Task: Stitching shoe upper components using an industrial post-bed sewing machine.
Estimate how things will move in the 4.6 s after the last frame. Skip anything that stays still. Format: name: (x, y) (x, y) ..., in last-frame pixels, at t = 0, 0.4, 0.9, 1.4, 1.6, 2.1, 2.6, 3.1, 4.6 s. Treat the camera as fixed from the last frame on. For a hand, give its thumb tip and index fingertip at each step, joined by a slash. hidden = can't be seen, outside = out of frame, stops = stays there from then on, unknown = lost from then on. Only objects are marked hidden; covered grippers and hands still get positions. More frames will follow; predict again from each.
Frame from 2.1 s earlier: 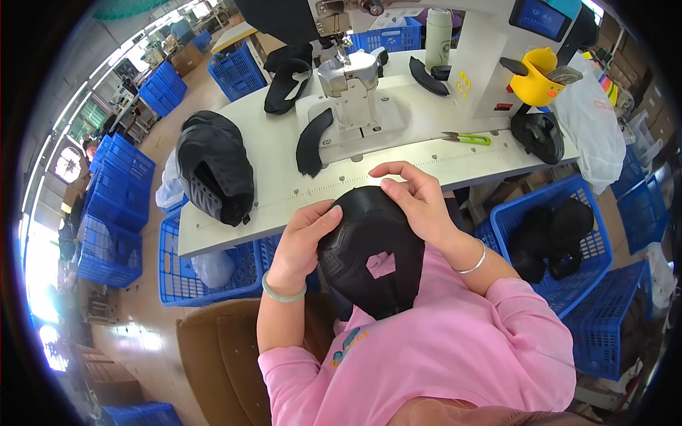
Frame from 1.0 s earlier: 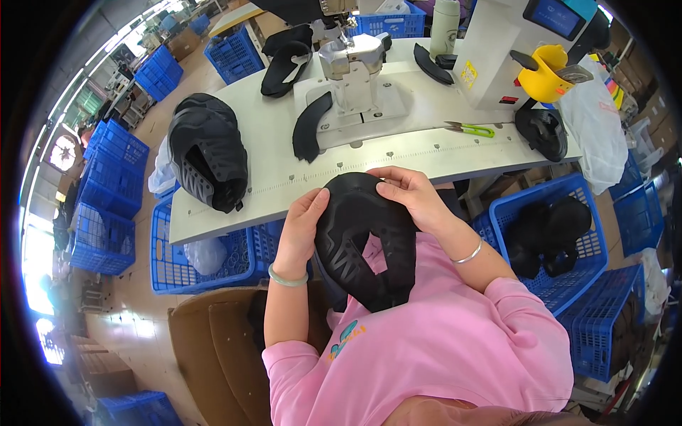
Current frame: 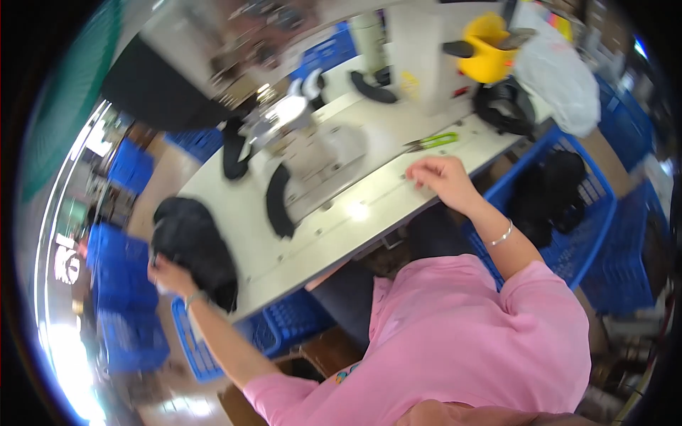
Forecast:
black shoe upper: (504, 105) (512, 111) (519, 116) (568, 128) (360, 128) (311, 138) (313, 137) (318, 136) (308, 119)
curved black fabric strip: (277, 200) (277, 200) (277, 200) (293, 193) (266, 192) (284, 165) (282, 157) stops
left hand: (160, 252)/(150, 258) (162, 252)/(148, 247) (263, 195)/(255, 178) (291, 184)/(285, 165) (265, 176)/(258, 156) (289, 173)/(285, 148) (289, 166)/(289, 140) (291, 162)/(291, 133) (287, 149)/(284, 133)
right hand: (415, 175)/(408, 176) (532, 110)/(535, 104) (554, 100)/(560, 99) (560, 129)/(572, 110) (401, 118)/(378, 109) (349, 146)/(323, 138) (364, 140)/(325, 135) (369, 135)/(326, 129) (351, 125)/(316, 117)

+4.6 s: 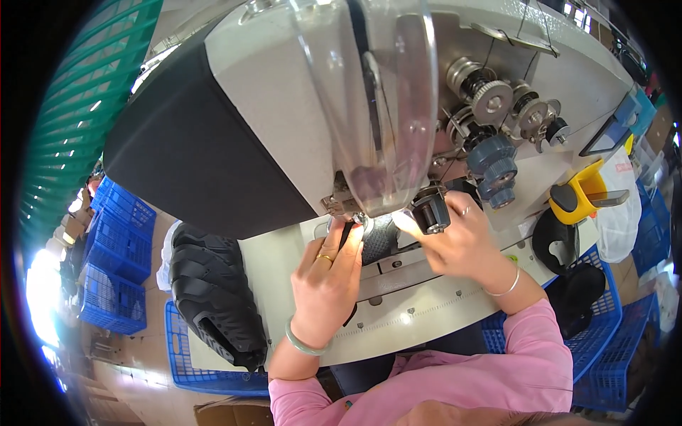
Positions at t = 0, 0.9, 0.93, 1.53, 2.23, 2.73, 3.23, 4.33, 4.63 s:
black shoe upper: (392, 232) (413, 228) (412, 229) (402, 236) (412, 230) (397, 243) (409, 239) (400, 246) (448, 211)
curved black fabric strip: (347, 250) (352, 282) (353, 282) (371, 277) (389, 268) (371, 228) (391, 267) (365, 227) (385, 256)
left hand: (353, 249)/(355, 230) (354, 249)/(354, 231) (355, 249)/(354, 231) (342, 281)/(358, 244) (345, 267)/(364, 240) (344, 249)/(345, 233) (352, 263)/(363, 243) (343, 246)/(343, 230) (349, 254)/(360, 239)
right hand: (428, 239)/(398, 226) (392, 258)/(381, 231) (392, 256)/(381, 230) (408, 233)/(406, 218) (408, 248)/(391, 222) (416, 252)/(387, 243) (411, 260)/(391, 249) (402, 248)/(384, 244) (408, 250)/(387, 239)

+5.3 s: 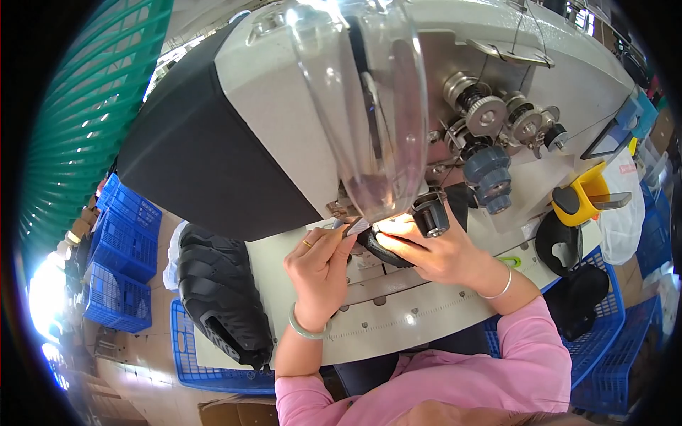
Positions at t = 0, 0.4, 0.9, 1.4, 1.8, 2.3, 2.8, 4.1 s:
black shoe upper: (403, 247) (450, 215) (451, 213) (449, 215) (446, 212) (450, 217) (443, 220) (425, 235)
curved black fabric strip: (360, 226) (385, 255) (383, 253) (384, 247) (382, 256) (377, 249) (381, 257) (374, 218)
left hand: (350, 252)/(352, 235) (356, 258)/(365, 243) (354, 257)/(365, 238) (362, 254)/(367, 237) (355, 268)/(366, 243) (351, 256)/(360, 237) (357, 263)/(364, 245) (363, 226)/(359, 219)
right hand: (405, 253)/(390, 239) (401, 258)/(387, 237) (396, 255)/(387, 241) (397, 265)/(383, 246) (397, 262)/(385, 243) (385, 266)/(379, 244) (393, 272)/(381, 244) (375, 270)/(370, 246)

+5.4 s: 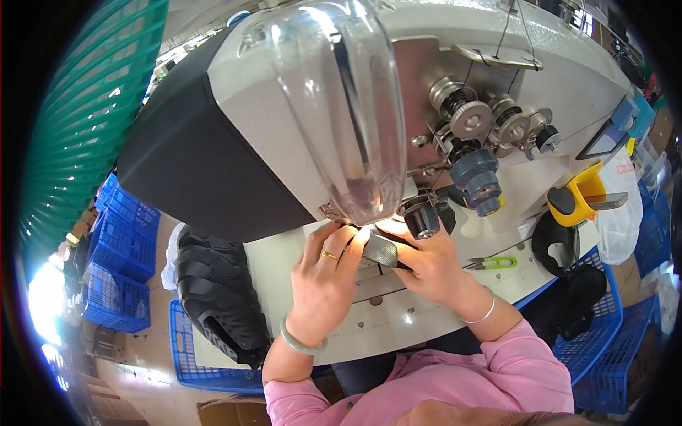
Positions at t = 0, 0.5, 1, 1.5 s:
black shoe upper: (439, 216) (421, 233) (441, 217) (445, 215)
curved black fabric strip: (375, 247) (362, 220) (371, 252) (371, 247)
left hand: (352, 258)/(364, 237) (349, 233)/(350, 224) (349, 263)/(360, 241) (349, 259)/(360, 238)
right hand: (392, 263)/(381, 246) (374, 264)/(373, 240) (394, 264)/(380, 249) (390, 264)/(381, 248)

